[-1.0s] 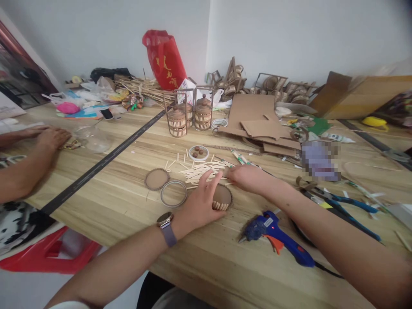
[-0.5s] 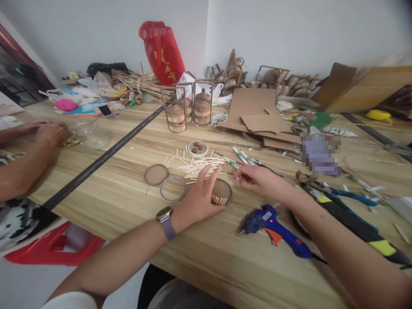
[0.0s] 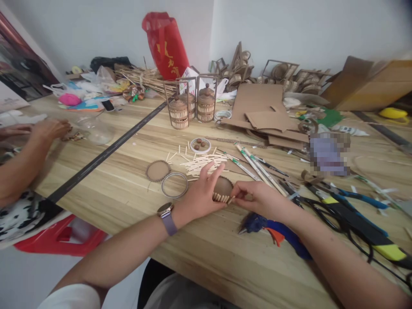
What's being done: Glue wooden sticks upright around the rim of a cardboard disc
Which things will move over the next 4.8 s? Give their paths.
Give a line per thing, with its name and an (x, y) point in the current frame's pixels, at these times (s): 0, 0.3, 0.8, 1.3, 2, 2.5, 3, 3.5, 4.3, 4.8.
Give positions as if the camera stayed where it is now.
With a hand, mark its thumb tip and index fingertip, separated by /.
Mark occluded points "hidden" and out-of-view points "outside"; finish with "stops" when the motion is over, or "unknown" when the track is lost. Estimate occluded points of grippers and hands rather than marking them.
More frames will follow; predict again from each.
blue hot glue gun: (267, 226) (267, 226) (267, 226) (267, 226) (276, 214) (281, 200) (273, 211) (269, 210) (267, 210) (282, 202)
right hand: (233, 199)/(234, 201) (231, 199)/(233, 202) (232, 198)/(233, 202) (236, 199)/(230, 189) (292, 236)/(286, 227) (265, 207)/(260, 210) (258, 219)/(256, 221) (255, 216)/(254, 220) (254, 215)/(252, 221) (262, 209)/(260, 214)

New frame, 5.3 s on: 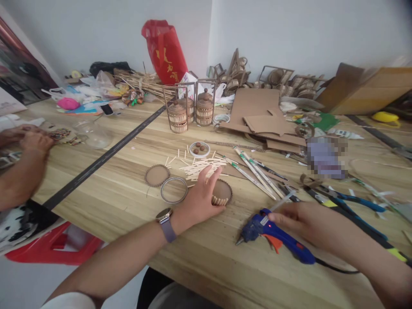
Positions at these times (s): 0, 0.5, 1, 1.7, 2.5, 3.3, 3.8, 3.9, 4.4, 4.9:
blue hot glue gun: (275, 219) (269, 230) (269, 230) (269, 230) (269, 230) (269, 230) (280, 220) (283, 217) (284, 211) (278, 216)
short wooden stick: hidden hidden (238, 181) (228, 202) (228, 202) hidden hidden hidden hidden hidden
left hand: (221, 207)/(222, 167) (222, 206)/(221, 166) (222, 206)/(221, 166) (223, 206)/(222, 166) (223, 208)/(222, 167) (224, 214)/(222, 169) (224, 214)/(222, 168) (225, 216)/(222, 169) (223, 211)/(226, 172) (223, 207)/(226, 170)

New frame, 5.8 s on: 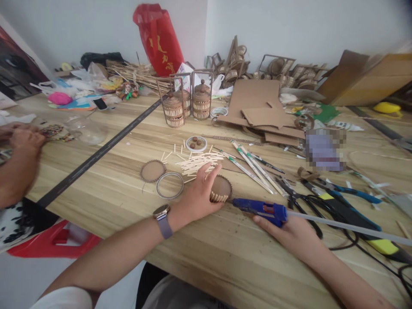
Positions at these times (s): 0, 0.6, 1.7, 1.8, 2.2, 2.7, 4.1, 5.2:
blue hot glue gun: (268, 211) (268, 211) (277, 204) (278, 205) (274, 207) (272, 209) (264, 220) (260, 226)
left hand: (219, 201)/(222, 164) (219, 202)/(222, 164) (220, 199)/(215, 158) (220, 200)/(215, 159) (220, 199)/(216, 159) (220, 200)/(217, 159) (220, 203)/(219, 162) (219, 204)/(222, 164)
right hand: (255, 214)/(254, 221) (255, 215)/(253, 218) (260, 208)/(265, 220) (260, 209)/(265, 219) (258, 210)/(256, 213) (256, 212)/(253, 213) (258, 209)/(277, 219) (239, 184)/(239, 184)

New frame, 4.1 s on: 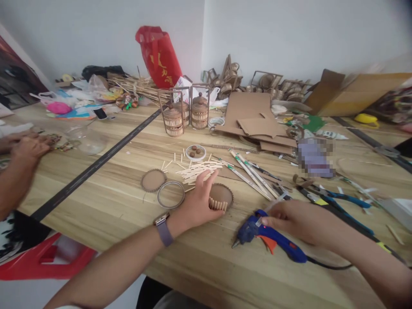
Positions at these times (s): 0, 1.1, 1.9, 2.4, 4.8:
blue hot glue gun: (264, 227) (261, 233) (261, 233) (261, 233) (290, 197)
short wooden stick: hidden (237, 187) (228, 208) (228, 207) hidden
right hand: (258, 217)/(276, 227) (238, 191)/(238, 192) (232, 208)/(230, 213) (229, 207)/(230, 211) (275, 213)/(275, 215)

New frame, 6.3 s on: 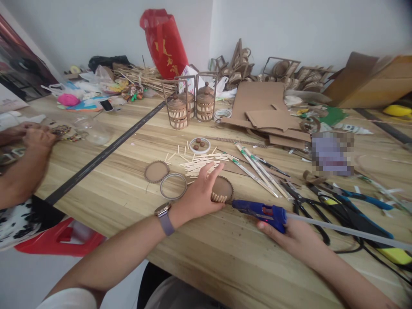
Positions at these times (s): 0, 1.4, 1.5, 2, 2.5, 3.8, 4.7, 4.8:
blue hot glue gun: (267, 213) (264, 222) stops
short wooden stick: hidden hidden hidden hidden (219, 149) (228, 200) stops
left hand: (221, 204)/(224, 163) (222, 205)/(224, 165) (221, 204)/(224, 165) (222, 205)/(224, 165) (222, 205)/(223, 165) (224, 204)/(224, 165) (226, 211)/(227, 166) (227, 210)/(228, 166)

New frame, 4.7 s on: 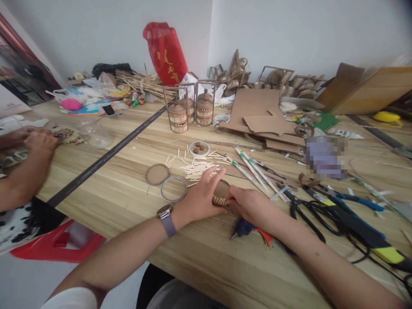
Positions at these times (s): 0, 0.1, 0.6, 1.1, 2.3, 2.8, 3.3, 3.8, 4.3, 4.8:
cardboard disc with upright sticks: (221, 193) (221, 193) (222, 195) (186, 157) (209, 179) (219, 195) (219, 194) (218, 189) (220, 189) (221, 188)
blue hot glue gun: (257, 230) (257, 230) (257, 230) (257, 230) (257, 230) (257, 230) (267, 219) (277, 212) (295, 198) (276, 202)
pile of short wooden sticks: (200, 168) (200, 168) (200, 168) (199, 174) (233, 167) (244, 175) (248, 174) stops
left hand: (225, 213)/(226, 169) (226, 212)/(227, 169) (226, 208)/(226, 168) (194, 166)/(171, 131) (214, 191)/(203, 151) (219, 211)/(224, 171) (219, 209)/(222, 169) (219, 206)/(218, 165) (221, 205)/(222, 163) (222, 205)/(221, 162)
right hand: (233, 200)/(228, 202) (232, 199)/(228, 202) (231, 198)/(229, 196) (202, 183)/(197, 165) (230, 169)/(232, 172) (250, 170)/(248, 170) (271, 229)/(276, 229) (274, 226)/(274, 219) (272, 211)/(269, 211) (258, 216)/(259, 220)

